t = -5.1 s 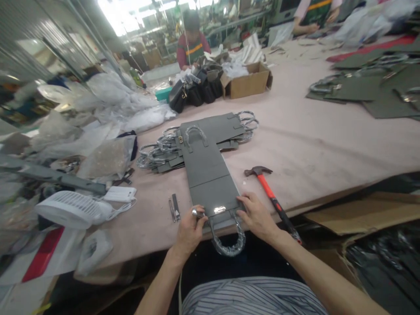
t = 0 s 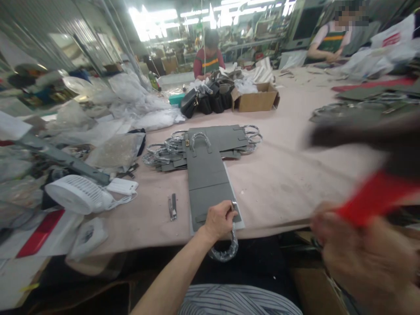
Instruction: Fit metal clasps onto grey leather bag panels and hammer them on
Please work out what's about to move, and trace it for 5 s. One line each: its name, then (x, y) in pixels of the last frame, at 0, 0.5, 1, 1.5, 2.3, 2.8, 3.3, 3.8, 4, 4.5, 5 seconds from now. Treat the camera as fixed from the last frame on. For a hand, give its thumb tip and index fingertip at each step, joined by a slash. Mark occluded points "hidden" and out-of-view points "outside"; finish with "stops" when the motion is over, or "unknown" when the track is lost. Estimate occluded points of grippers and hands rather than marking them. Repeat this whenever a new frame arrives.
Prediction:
claw hammer with red and black handle: (374, 197) (267, 195) (264, 202) stops
two-pronged metal punch: (234, 207) (234, 208) (227, 200) (157, 197) (157, 205) stops
flat dark metal punch: (175, 207) (175, 207) (175, 207) (175, 207) (175, 207) (175, 207) (175, 207) (177, 201) (173, 204) (192, 210) (199, 211)
left hand: (233, 213)/(234, 213) (233, 213)/(234, 213) (230, 204)/(232, 205) (159, 205)/(155, 212) (199, 222)/(204, 225) (194, 228)/(206, 226) (176, 205)/(173, 208) (175, 208)/(174, 209) (179, 203)/(173, 205) (196, 211)/(193, 207) (202, 214)/(201, 210)
right hand: (299, 226)/(305, 237) (271, 202)/(272, 211) (237, 217)/(229, 205) (234, 216)/(228, 212) (233, 214)/(229, 219) (238, 216)/(226, 216) (226, 212)/(222, 209) stops

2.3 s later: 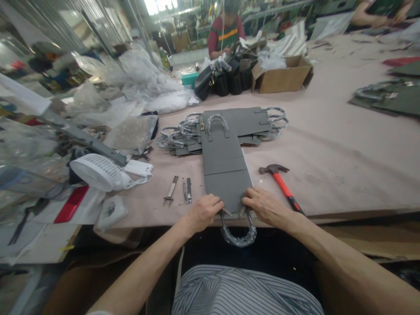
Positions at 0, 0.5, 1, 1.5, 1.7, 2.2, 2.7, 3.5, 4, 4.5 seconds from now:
flat dark metal punch: (189, 190) (189, 190) (189, 190) (192, 185) (189, 187) (210, 194) (217, 195) (224, 198) (225, 198) (227, 197)
left hand: (216, 207)/(221, 210) (211, 212)/(223, 211) (191, 189)/(188, 192) (191, 191)/(189, 192) (195, 187)/(189, 188) (214, 196)/(210, 192) (220, 199)/(219, 195) (225, 201)/(227, 197) (227, 200)/(230, 198) (228, 199)/(231, 197)
right hand: (252, 201)/(247, 206) (258, 204)/(245, 203) (245, 199)/(240, 195) stops

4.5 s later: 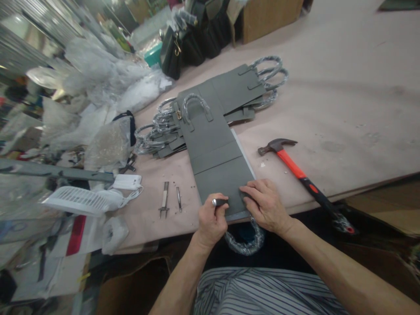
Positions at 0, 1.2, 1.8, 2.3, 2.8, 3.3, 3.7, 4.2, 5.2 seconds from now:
claw hammer with red and black handle: (299, 175) (296, 173) (294, 186) (348, 185) (310, 175) (296, 171) (293, 176) stops
flat dark metal punch: (220, 202) (206, 212) (204, 226) (202, 227) (201, 227) (205, 232) (215, 227) (207, 209) (217, 197)
right hand: (247, 197)/(239, 190) (288, 180)/(292, 169) (287, 185)/(293, 194) (308, 245)/(323, 249) unknown

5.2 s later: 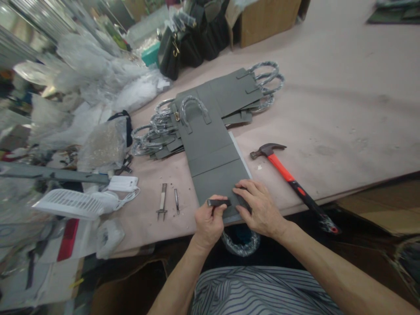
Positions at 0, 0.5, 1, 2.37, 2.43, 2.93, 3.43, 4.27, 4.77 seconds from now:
claw hammer with red and black handle: (287, 177) (287, 177) (287, 177) (289, 180) (290, 180) (352, 200) (289, 228) (290, 177) (291, 177)
flat dark metal punch: (219, 202) (220, 201) (222, 202) (227, 202) (227, 202) (228, 200) (227, 200) (227, 202) (201, 187)
left hand: (222, 203)/(225, 201) (223, 203)/(227, 200) (225, 204)/(230, 201) (230, 204)/(233, 202) (230, 204)/(233, 202) (230, 203)/(234, 201) (229, 202)/(232, 201) (230, 205)/(233, 202) (209, 186)/(209, 186)
right hand: (239, 205)/(234, 192) (239, 206)/(234, 192) (248, 212)/(244, 197) (295, 194)/(296, 190) (292, 196)/(294, 192) (327, 234)/(329, 236) (312, 253)/(331, 259) (288, 184)/(290, 184) (241, 206)/(233, 190)

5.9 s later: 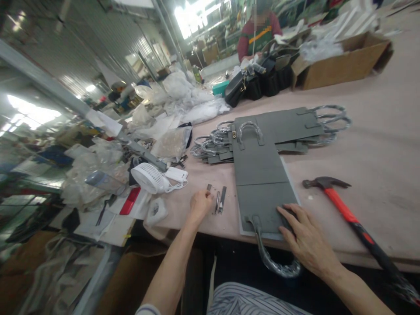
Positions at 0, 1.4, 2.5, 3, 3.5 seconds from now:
claw hammer with red and black handle: (349, 217) (349, 217) (355, 219) (388, 230) outside
thin round metal punch: (217, 202) (263, 207) (272, 215) stops
left hand: (211, 195)/(211, 196) (268, 205)/(266, 210) (272, 217)/(276, 220) stops
right hand: (283, 225)/(278, 209) (285, 227)/(278, 211) (350, 220)/(352, 231) unknown

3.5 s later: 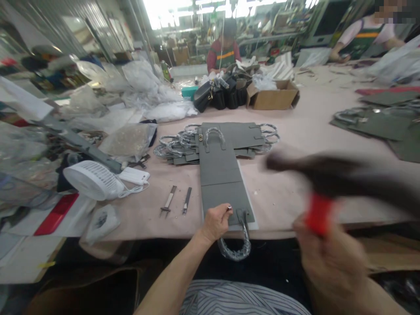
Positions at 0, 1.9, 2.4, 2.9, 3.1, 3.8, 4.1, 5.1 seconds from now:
grey leather bag panel with handles: (220, 175) (237, 203) (188, 230) outside outside hidden hidden hidden
claw hammer with red and black handle: (320, 214) hidden hidden hidden hidden (279, 206) stops
thin round metal punch: (229, 209) (180, 181) stops
grey leather bag panel with handles: (233, 135) (233, 135) (233, 135) (233, 135) (233, 135) (233, 135) (233, 135) (221, 139)
left hand: (228, 210)/(232, 212) (208, 190)/(197, 187) (130, 229)/(161, 212) outside outside outside/(121, 312) (182, 207)/(186, 201) (191, 150)/(192, 152)

